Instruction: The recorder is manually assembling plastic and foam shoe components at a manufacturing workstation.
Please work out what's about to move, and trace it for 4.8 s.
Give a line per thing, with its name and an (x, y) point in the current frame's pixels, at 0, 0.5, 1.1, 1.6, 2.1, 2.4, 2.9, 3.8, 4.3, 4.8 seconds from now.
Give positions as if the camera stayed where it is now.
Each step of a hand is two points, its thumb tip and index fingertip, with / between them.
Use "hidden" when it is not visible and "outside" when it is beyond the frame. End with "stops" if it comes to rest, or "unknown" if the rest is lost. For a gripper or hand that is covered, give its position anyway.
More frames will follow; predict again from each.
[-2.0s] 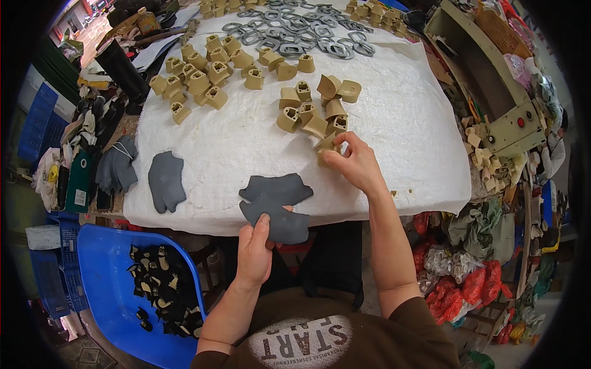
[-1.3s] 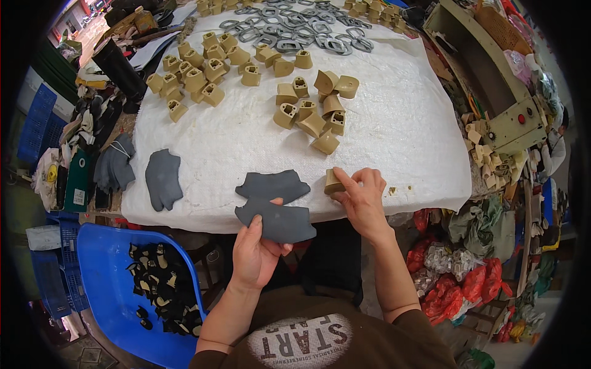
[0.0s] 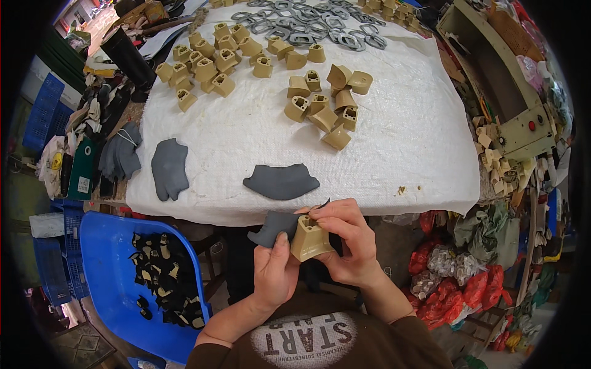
tan plastic shoe heel: (310, 238) (311, 225) (314, 229) (305, 237) (314, 237) (315, 237) (301, 241) (301, 230) (298, 230) (306, 234)
dark gray foam heel cover: (280, 228) (290, 222) (300, 237) (292, 240) (332, 239) (333, 239) (288, 239) (299, 240) (306, 227) (306, 225)
left hand: (279, 234)/(297, 211) (286, 231)/(295, 211) (284, 227)/(301, 208) (314, 249)/(319, 232) (306, 258)/(300, 248) (311, 253)/(302, 247) (297, 249)/(308, 229) (313, 241)/(298, 221) (294, 235)/(292, 204) (306, 241)/(306, 203)
right hand: (307, 253)/(321, 222) (314, 240)/(317, 216) (317, 243)/(318, 219) (313, 254)/(309, 232) (310, 254)/(314, 226) (309, 255)/(313, 226) (310, 260)/(303, 234) (315, 234)/(312, 223) (330, 235)/(323, 207) (313, 246)/(306, 204)

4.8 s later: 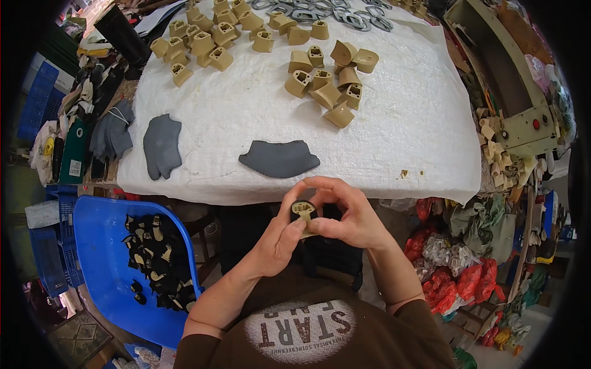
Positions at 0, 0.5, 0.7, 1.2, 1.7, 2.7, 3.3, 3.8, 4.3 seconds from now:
tan plastic shoe heel: (304, 216) (298, 213) (304, 218) (314, 221) (303, 223) (301, 220) (294, 206) (305, 210) (308, 224)
dark gray foam heel cover: (304, 206) (303, 208) (306, 225) (299, 220) (293, 218) (292, 214) (284, 201) (295, 208) (300, 212)
left hand: (304, 223)/(305, 182) (289, 201)/(320, 208) (295, 204)/(319, 223) (299, 231)/(314, 197) (296, 221)/(308, 207) (296, 230)/(309, 201) (291, 212)/(286, 182) (300, 218)/(299, 184) (303, 223)/(305, 193)
right hand: (311, 228)/(304, 184) (310, 223)/(308, 213) (310, 228)/(311, 220) (308, 246)/(300, 209) (309, 230)/(292, 209) (320, 208)/(289, 204) (318, 206)/(310, 182) (318, 213)/(309, 184) (324, 200)/(319, 198)

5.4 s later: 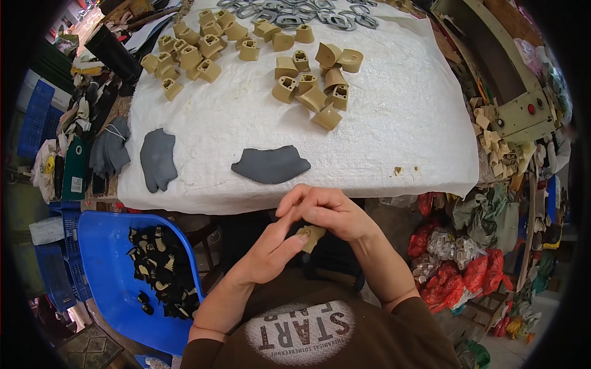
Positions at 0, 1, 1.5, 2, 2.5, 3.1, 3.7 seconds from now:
tan plastic shoe heel: (310, 236) (255, 219) hidden hidden hidden hidden hidden
dark gray foam heel cover: (300, 228) (252, 205) hidden hidden hidden hidden hidden
tan plastic shoe heel: (327, 117) (327, 117) (327, 117) (327, 117) (327, 117) (322, 113) (346, 140)
dark gray foam heel cover: (271, 164) (271, 164) (259, 164) (258, 163) (268, 191) (262, 188) (269, 196)
left hand: (304, 238)/(312, 206) (241, 216)/(255, 198) (163, 258)/(144, 247) (266, 194)/(269, 182) (279, 195)/(286, 174) (253, 187)/(270, 172) (251, 195)/(268, 178)
right hand: (304, 210)/(296, 216) (280, 209)/(271, 190) (275, 176)/(274, 165) (279, 157)/(281, 157) (297, 198)/(296, 191) (323, 123)/(324, 108) (342, 152)/(355, 123)

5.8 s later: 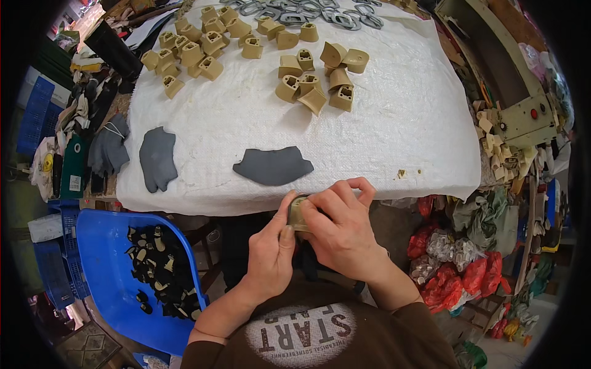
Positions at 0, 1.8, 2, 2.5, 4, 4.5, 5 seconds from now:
tan plastic shoe heel: (298, 214) (310, 229) (292, 232) (294, 229) (289, 221) (304, 230) (297, 231)
dark gray foam heel cover: (292, 204) (330, 230) (278, 233) (306, 223) (294, 231) (291, 230) (286, 222)
left hand: (290, 225)/(289, 197) (307, 249)/(295, 227) (291, 244)/(304, 220) (299, 242)/(298, 202) (274, 206)/(311, 202) (300, 239)/(317, 224) (289, 228)/(298, 207)
right hand: (310, 231)/(305, 213) (305, 244)/(307, 219) (298, 248)/(295, 224) (313, 223)/(309, 220) (305, 230)/(297, 214) (307, 246)/(294, 205) (297, 245)/(281, 216)

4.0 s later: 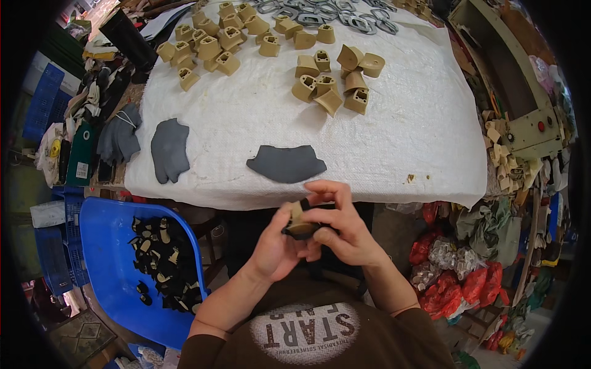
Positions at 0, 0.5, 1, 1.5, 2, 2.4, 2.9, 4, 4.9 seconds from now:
tan plastic shoe heel: (298, 219) (314, 228) (307, 229) (323, 237) (313, 225) (317, 203) (311, 228) (302, 223) hidden
dark gray foam heel cover: (303, 229) (301, 228) (297, 220) (312, 231) (304, 219) (305, 201) (304, 215) (299, 211) hidden
left hand: (285, 203)/(321, 201) (310, 236)/(326, 222) (299, 226)/(308, 205) (322, 254)/(326, 210) (310, 234)/(313, 198) (314, 230)/(290, 188) (303, 226)/(309, 195) (291, 212)/(303, 202) (173, 221)/(172, 212)
right hand: (314, 228)/(308, 211) (316, 244)/(305, 203) (306, 243)/(292, 213) (317, 198)/(307, 213) (317, 220)/(300, 199) (328, 208)/(321, 181) (327, 213)/(320, 194) (312, 223)/(301, 201) (293, 171)/(296, 164)

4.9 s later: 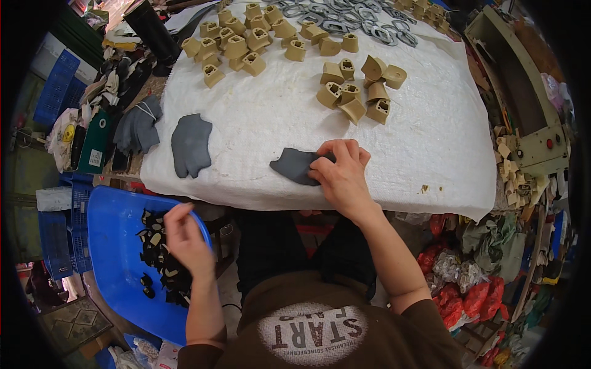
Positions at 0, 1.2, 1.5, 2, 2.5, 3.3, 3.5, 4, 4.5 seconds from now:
tan plastic shoe heel: (353, 110) (353, 110) (367, 131) (386, 172) (339, 232) (338, 223) (342, 220) (340, 214) (338, 238)
dark gray foam heel cover: (301, 166) (303, 177) (295, 188) (311, 200) (309, 207) (308, 216) (317, 214) (329, 216) (357, 244)
tan plastic shoe heel: (349, 93) (349, 93) (353, 123) (370, 150) stops
left hand: (189, 216)/(189, 207) (285, 173)/(311, 162) (278, 184)/(301, 172) (296, 197)/(320, 188) (303, 214)/(326, 193) (305, 225)/(320, 202) (298, 217)/(317, 198) (330, 230)/(327, 195) (330, 242)/(350, 235)
right hand: (314, 174)/(318, 168) (351, 122)/(371, 100) (361, 140)/(374, 121) (389, 179)/(397, 158) (333, 247)/(352, 214) (335, 238)/(349, 207) (340, 236)/(351, 211) (338, 231)/(342, 210) (335, 259)/(339, 228)

